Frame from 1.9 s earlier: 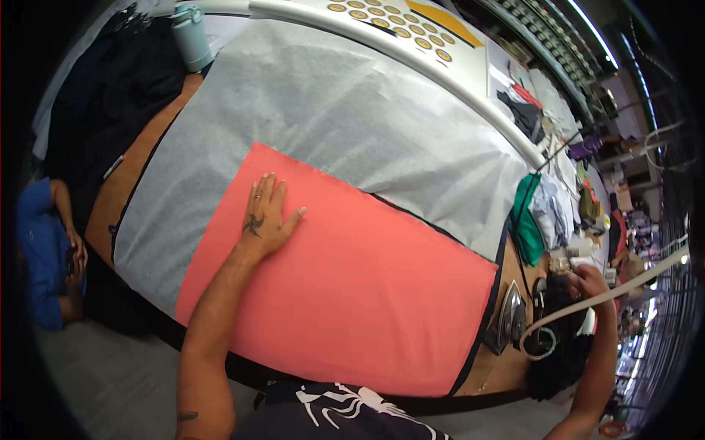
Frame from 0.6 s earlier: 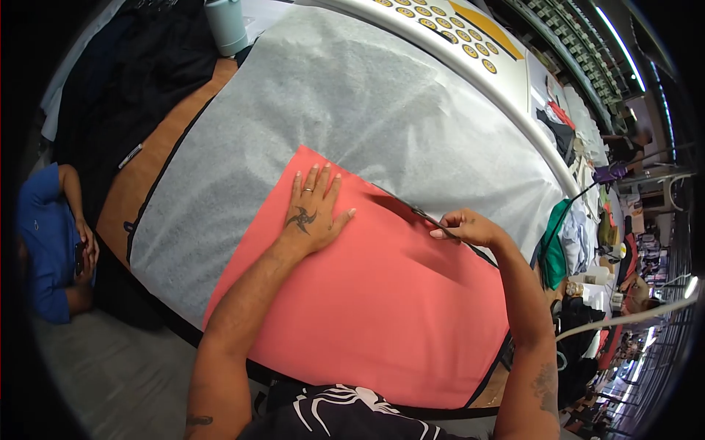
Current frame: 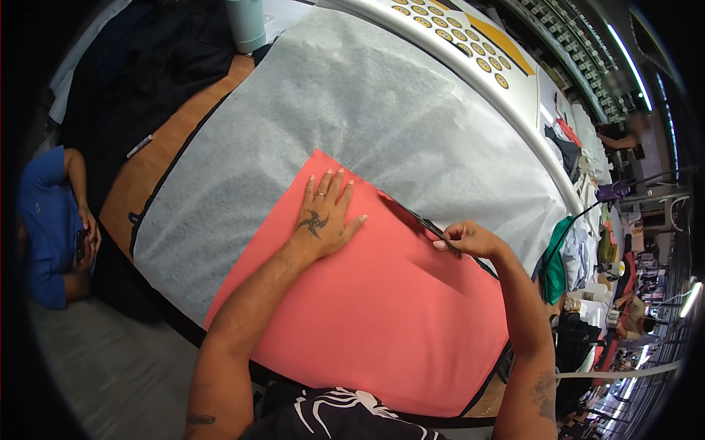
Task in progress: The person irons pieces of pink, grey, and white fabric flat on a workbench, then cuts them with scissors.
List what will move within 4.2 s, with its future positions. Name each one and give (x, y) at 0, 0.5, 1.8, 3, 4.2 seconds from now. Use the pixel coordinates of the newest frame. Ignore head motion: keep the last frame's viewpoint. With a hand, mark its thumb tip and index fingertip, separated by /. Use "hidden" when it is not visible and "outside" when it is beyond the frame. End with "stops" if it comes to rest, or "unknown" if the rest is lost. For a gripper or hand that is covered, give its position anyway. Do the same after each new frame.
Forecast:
large metal scissors: (423, 222) (407, 211) (378, 194) (362, 184) (488, 341)
right hand: (435, 246)/(456, 252) (422, 235)/(445, 241) (388, 215)/(414, 223) (373, 204)/(395, 213) (470, 363)/(473, 367)

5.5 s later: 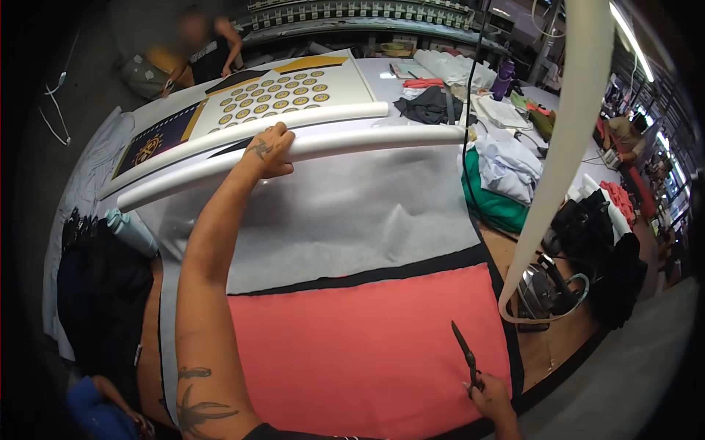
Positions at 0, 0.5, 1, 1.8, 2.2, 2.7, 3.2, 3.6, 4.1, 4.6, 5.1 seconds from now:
large metal scissors: (470, 359) (446, 324) (347, 141) (367, 209) (382, 233) (419, 277) (411, 218) (386, 220) (385, 223) (418, 245) (500, 328)
roll of white interfacing: (297, 148) (272, 172) (268, 178) (286, 212) (283, 238) (297, 297) (276, 244) (306, 235) (308, 232) (322, 217) (322, 217)
thin grey-white interfacing sheet: (319, 220) (297, 233) (288, 237) (210, 287) (199, 328) (195, 366) (197, 351) (214, 316) (179, 328) (190, 332) (190, 332)
left hand: (287, 162)/(289, 141) (255, 189)/(256, 166) (238, 198)/(239, 176) (213, 245)/(212, 218) (204, 262)/(202, 238) (186, 320)/(185, 293) (180, 284)/(188, 254) (237, 255)/(238, 235) (252, 254)/(254, 231) (249, 277)/(240, 257) (359, 337)/(362, 326)
right hand: (469, 386)/(474, 388) (446, 356)/(457, 355) (373, 187)/(389, 146) (391, 224)/(396, 193) (404, 263)/(409, 225) (453, 326)/(459, 278) (442, 278)/(447, 230) (407, 253)/(411, 226) (406, 238)/(407, 219) (431, 269)/(444, 257) (496, 351)/(510, 347)

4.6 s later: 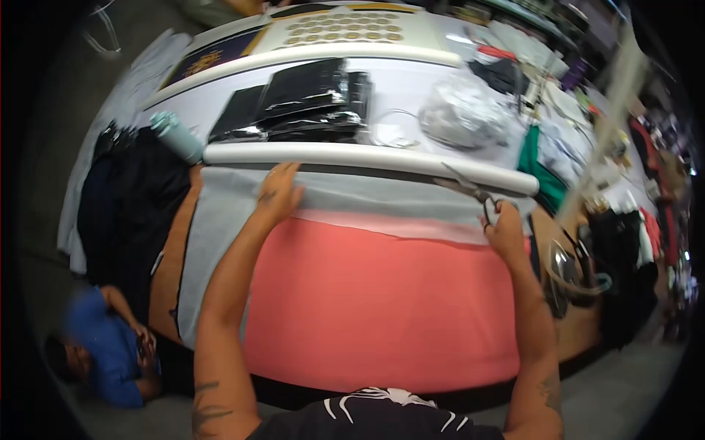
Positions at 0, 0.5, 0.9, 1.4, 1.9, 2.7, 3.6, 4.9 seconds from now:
large metal scissors: (477, 192) (528, 299) (528, 294) (504, 349) (428, 413) (525, 331) (516, 316) (538, 233)
pink fabric piece: (383, 302) (383, 302) (383, 302) (366, 315) (347, 309) (412, 316) (401, 289) (397, 267)
thin grey-white interfacing sheet: (218, 236) (218, 236) (218, 236) (218, 236) (218, 236) (218, 236) (218, 236) (290, 294)
left hand: (301, 188)/(297, 165) (404, 269)/(410, 257) (492, 280)/(506, 266) (500, 288)/(507, 289) (415, 288)/(426, 285) (500, 209)/(504, 203) (282, 270)/(267, 256) (297, 148)/(286, 134)
right hand: (483, 219)/(498, 211) (518, 322)/(532, 323) (521, 318)/(528, 320) (501, 379)/(509, 370) (447, 416)/(445, 410) (528, 358)/(535, 356) (509, 335)/(524, 329) (527, 262)/(543, 256)

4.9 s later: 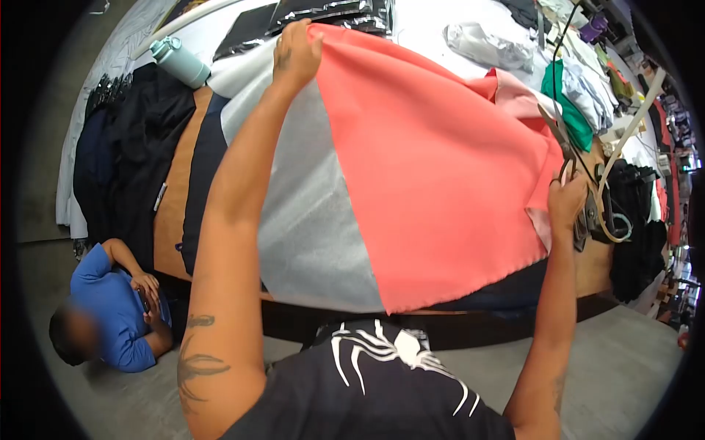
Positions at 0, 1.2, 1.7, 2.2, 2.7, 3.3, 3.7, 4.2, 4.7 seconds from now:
large metal scissors: (566, 148) (471, 252) (407, 346) (385, 340) (377, 320) (377, 323) (375, 317) (371, 303) (372, 301)
pink fabric piece: (430, 165) (444, 163) stops
thin grey-white interfacing sheet: (308, 203) (295, 207) (295, 207) (297, 206) (295, 203) stops
left hand: (323, 42)/(310, 30) (325, 303)/(332, 284) (341, 300)/(353, 293) (345, 298)/(348, 295) (340, 301)/(349, 297) stops
right hand: (556, 175)/(571, 173) (450, 287)/(469, 282) (411, 370)/(417, 370) (387, 366)/(395, 370) (376, 343)/(384, 353) (371, 342)/(383, 350) (376, 343)/(385, 353) (369, 321)/(380, 332) (369, 321)/(380, 332)

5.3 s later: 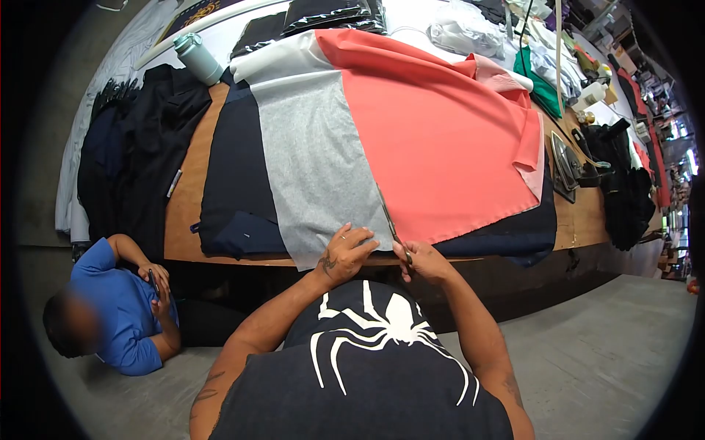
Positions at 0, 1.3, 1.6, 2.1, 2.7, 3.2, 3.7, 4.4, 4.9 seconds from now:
large metal scissors: (392, 229) (380, 193) (377, 181) (370, 162) (362, 141) (393, 157) (539, 170) (552, 216) (568, 264)
pink fabric piece: (441, 137) (441, 137) (441, 137) (441, 137) (441, 137) (441, 137) (430, 138) (446, 150) (450, 178)
thin grey-white interfacing sheet: (317, 163) (312, 157) (313, 157) (313, 155) (311, 155) (310, 153) (305, 135) (316, 155) (297, 184)
left hand: (366, 251)/(374, 242) (366, 251)/(373, 243) (366, 252)/(372, 244) (364, 254)/(371, 245) (363, 256)/(369, 246) (360, 250)/(364, 243) (336, 232)/(337, 228) (345, 268)/(343, 264) (352, 301)/(348, 291)
right hand: (393, 244)/(403, 262) (379, 202)/(389, 221) (378, 191)/(389, 213) (370, 171)/(380, 193) (362, 148)/(372, 171) (393, 175)/(404, 192) (526, 188)/(537, 192) (547, 231)/(551, 233) (548, 280)/(549, 286)

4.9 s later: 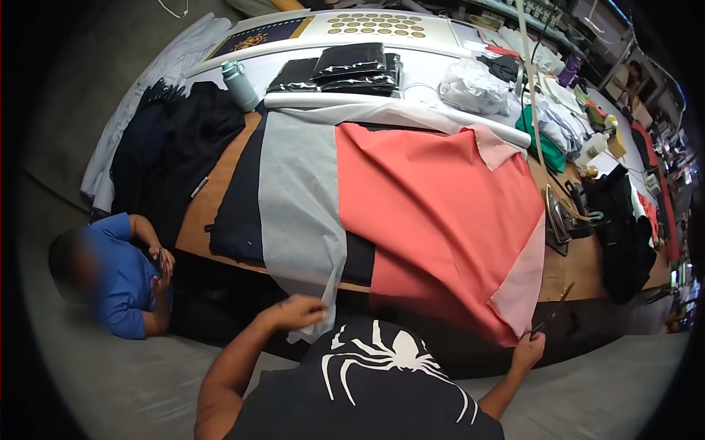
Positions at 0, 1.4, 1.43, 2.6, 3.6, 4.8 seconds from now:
large metal scissors: (549, 313) (339, 268) (338, 266) (328, 240) (327, 207) (327, 179)
pink fabric piece: (441, 225) (433, 212) stops
thin grey-white interfacing sheet: (300, 209) (299, 192) stops
left hand: (322, 314)/(323, 307) (324, 259)/(320, 229) (324, 260)/(320, 230) (322, 262)/(318, 232) (321, 198)/(317, 173) (322, 165)/(322, 147)
right hand: (525, 329)/(527, 335) (337, 287)/(345, 301) (333, 283)/(342, 298) (323, 249)/(330, 267) (324, 213)/(329, 234) (323, 182)/(331, 203)

